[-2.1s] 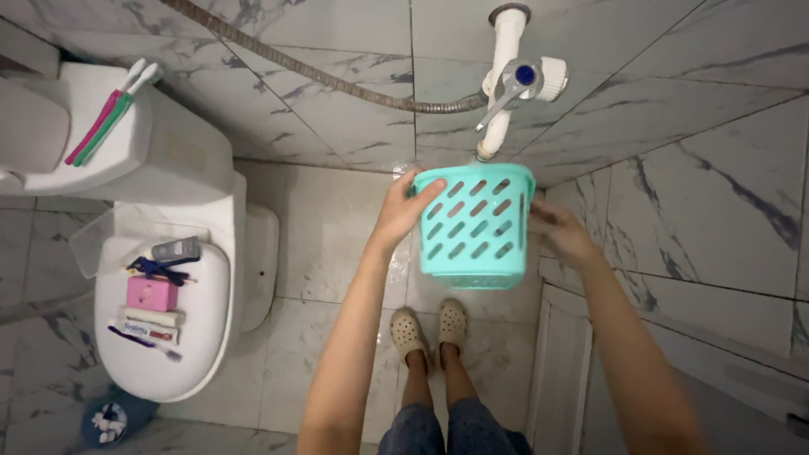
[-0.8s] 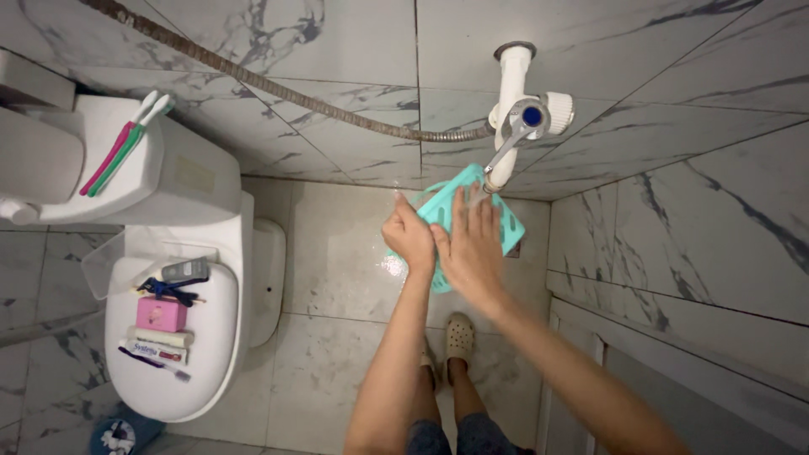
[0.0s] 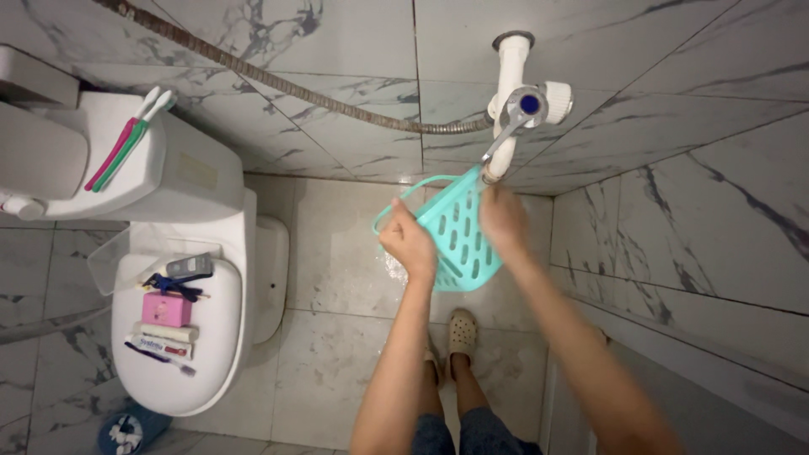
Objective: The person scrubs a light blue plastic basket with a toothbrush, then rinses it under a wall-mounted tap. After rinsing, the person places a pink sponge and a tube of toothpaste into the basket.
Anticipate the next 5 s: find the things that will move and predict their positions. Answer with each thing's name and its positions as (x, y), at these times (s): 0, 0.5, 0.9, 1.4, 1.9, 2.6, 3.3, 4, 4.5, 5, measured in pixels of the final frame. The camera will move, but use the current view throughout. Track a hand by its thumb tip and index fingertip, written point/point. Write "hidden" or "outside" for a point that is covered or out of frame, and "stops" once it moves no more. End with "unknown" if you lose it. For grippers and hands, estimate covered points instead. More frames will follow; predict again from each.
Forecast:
light blue plastic basket: (456, 234) (450, 231) (449, 245) (439, 223) (451, 229) (446, 202) (441, 206) (406, 197) (409, 197) (417, 208)
left hand: (394, 201)/(412, 232) (386, 211)/(405, 237) (390, 231)/(404, 254) (407, 236)/(380, 218) (412, 236)/(392, 196) (407, 221)/(382, 180) (419, 265)/(394, 235) (422, 263)/(394, 238) (417, 269)/(384, 241) (418, 277)/(386, 247)
right hand: (481, 172)/(486, 191) (457, 188)/(475, 174) (495, 179)/(477, 200) (494, 224)/(494, 216) (507, 262)/(510, 241) (507, 234)/(516, 216) (500, 237)/(502, 219) (438, 240)/(424, 224) (427, 253)/(427, 225) (434, 274)/(425, 266)

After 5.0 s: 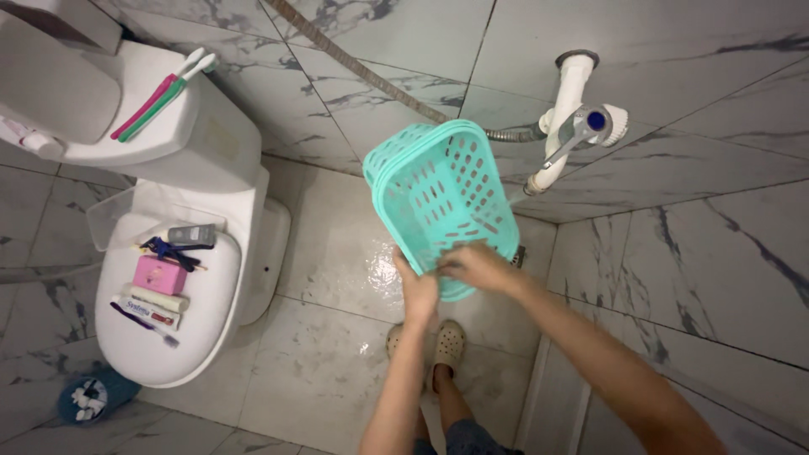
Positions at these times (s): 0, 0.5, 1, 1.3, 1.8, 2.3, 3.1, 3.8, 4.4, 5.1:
light blue plastic basket: (441, 205) (430, 215) (422, 241) (434, 230) (466, 212) (471, 209) (477, 225) (438, 226) (428, 194) (453, 215)
left hand: (433, 273)/(403, 239) (422, 284)/(376, 255) (416, 306)/(400, 293) (420, 294)/(387, 266) (424, 274)/(403, 239) (427, 273)/(405, 237) (418, 280)/(409, 251) (368, 245)/(350, 213) (445, 271)/(431, 240) (442, 293)/(431, 260)
right hand: (447, 273)/(438, 264) (472, 232)/(473, 231) (438, 281)/(439, 275) (474, 254)/(479, 216) (434, 269)/(424, 244) (433, 232)/(457, 204) (452, 252)/(445, 239) (502, 216)/(508, 206) (494, 238)/(496, 209) (451, 282)/(443, 269)

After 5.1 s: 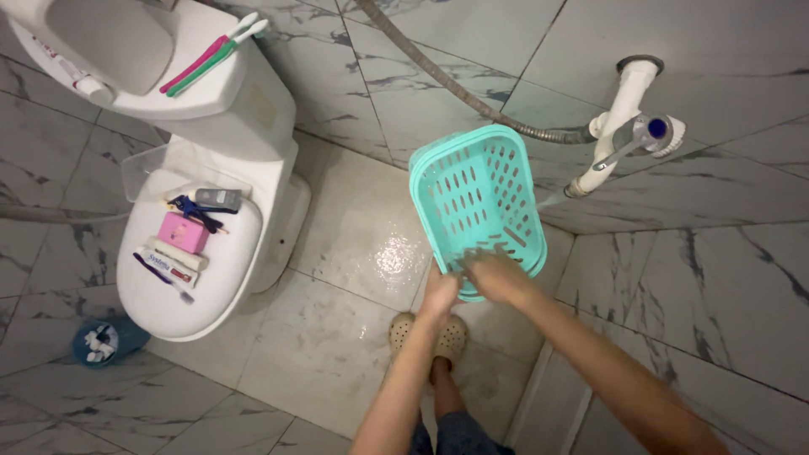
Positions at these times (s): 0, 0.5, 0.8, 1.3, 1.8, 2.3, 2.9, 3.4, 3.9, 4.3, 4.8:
light blue plastic basket: (478, 206) (478, 234) (499, 237) (480, 264) (473, 256) (510, 223) (496, 216) (489, 232) (518, 225) (513, 205) (494, 205)
left hand: (457, 282)/(449, 248) (446, 292)/(440, 253) (448, 290)/(436, 250) (429, 313)/(430, 287) (420, 306)/(410, 271) (476, 256)/(490, 242) (417, 240)/(447, 231) (409, 234)/(427, 236) (506, 217)/(490, 220) (572, 195)/(559, 184) (524, 261)/(522, 245)
right hand: (466, 273)/(459, 259) (532, 232)/(555, 212) (538, 232)/(545, 226) (522, 240)/(521, 242) (513, 236)/(512, 232) (541, 266)/(543, 253) (554, 312)/(580, 262) (563, 298)/(587, 257) (581, 298)/(597, 275) (613, 304)/(603, 305) (591, 194)/(611, 137)

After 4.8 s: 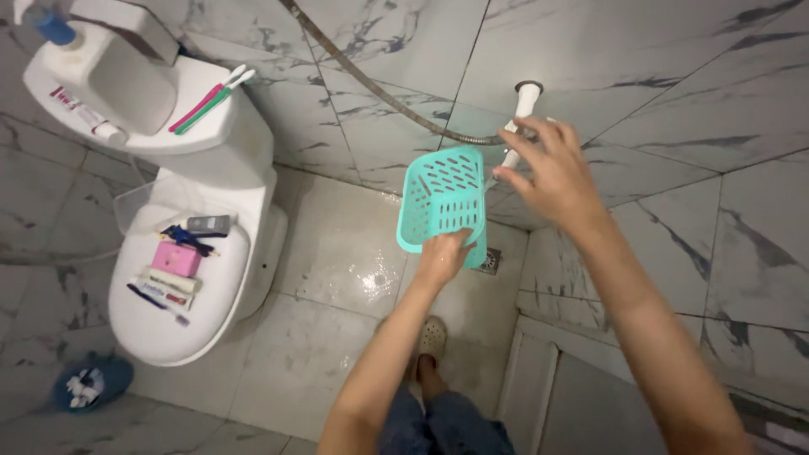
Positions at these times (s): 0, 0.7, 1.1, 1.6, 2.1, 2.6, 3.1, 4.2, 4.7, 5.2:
light blue plastic basket: (444, 205) (354, 277) (285, 267) (197, 241) (230, 236) (252, 282) (228, 272) (253, 302) (198, 320) (224, 328)
left hand: (473, 246)/(470, 233) (284, 289)/(299, 284) (213, 306)/(236, 290) (62, 281)/(121, 253) (154, 271)/(168, 262) (175, 322)/(212, 302) (102, 335)/(140, 291) (185, 346)/(218, 330) (130, 397)/(136, 355) (177, 391)/(146, 352)
right hand: (498, 175)/(503, 134) (465, 155)/(473, 106) (342, 209)/(350, 203) (280, 211)/(291, 213) (300, 214)/(303, 219) (315, 261)/(321, 256) (314, 269)/(327, 236) (326, 324)/(310, 289) (233, 410)/(213, 405) (229, 412)/(213, 380)

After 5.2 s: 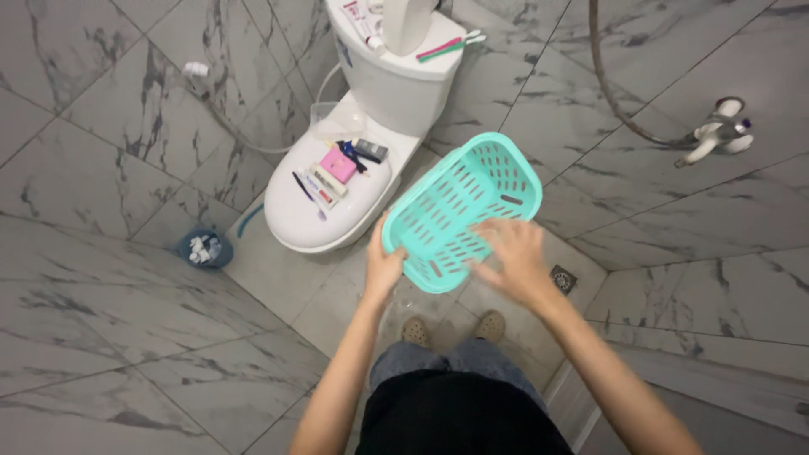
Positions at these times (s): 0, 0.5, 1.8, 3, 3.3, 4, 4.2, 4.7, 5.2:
light blue plastic basket: (461, 211) (485, 138) (491, 181) (485, 212) (476, 205) (494, 183) (468, 233) (500, 142) (475, 191)
left hand: (404, 248)/(391, 209) (402, 190)/(357, 161) (400, 177)/(405, 148) (409, 212)/(418, 206) (395, 214)/(401, 194) (398, 207)/(395, 169) (401, 224)/(415, 226) (396, 245)/(399, 242) (362, 266)/(369, 262)
right hand: (472, 267)/(475, 234) (572, 148)/(546, 150) (579, 171)/(565, 161) (557, 218)/(543, 221) (547, 210)/(534, 206) (558, 200)/(550, 190) (533, 235)/(516, 232) (495, 227)/(484, 215) (524, 190)/(516, 182)

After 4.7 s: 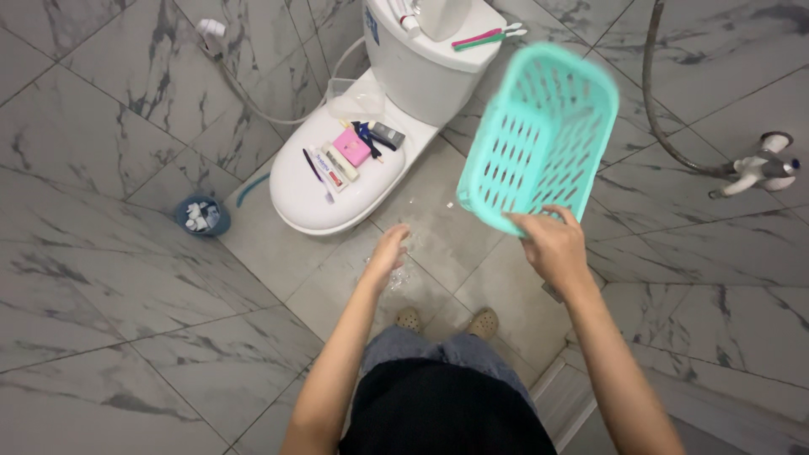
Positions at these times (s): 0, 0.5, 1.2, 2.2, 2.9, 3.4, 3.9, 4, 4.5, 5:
light blue plastic basket: (540, 139) (496, 187) (303, 263) (253, 261) (262, 236) (271, 180) (255, 162) (253, 167) (259, 183) (262, 202)
pink rectangular sponge: (351, 148) (351, 148) (351, 148) (342, 167) (336, 158) (333, 101) (270, 168) (273, 174) (266, 180) (276, 201)
left hand: (403, 230)/(405, 227) (364, 246)/(371, 243) (290, 288)/(283, 289) (257, 277)/(242, 285) (261, 256)/(243, 262) (273, 209)/(244, 209) (257, 195)/(222, 192) (255, 198)/(219, 195) (257, 217)/(223, 209) (261, 233)/(227, 223)
right hand: (517, 230)/(508, 215) (550, 193)/(541, 183) (335, 289)/(320, 293) (349, 171)/(325, 151) (335, 163)/(329, 149) (339, 106)/(345, 96) (276, 168)/(295, 156) (282, 177)/(298, 161) (266, 196)/(252, 175) (275, 210)/(263, 196)

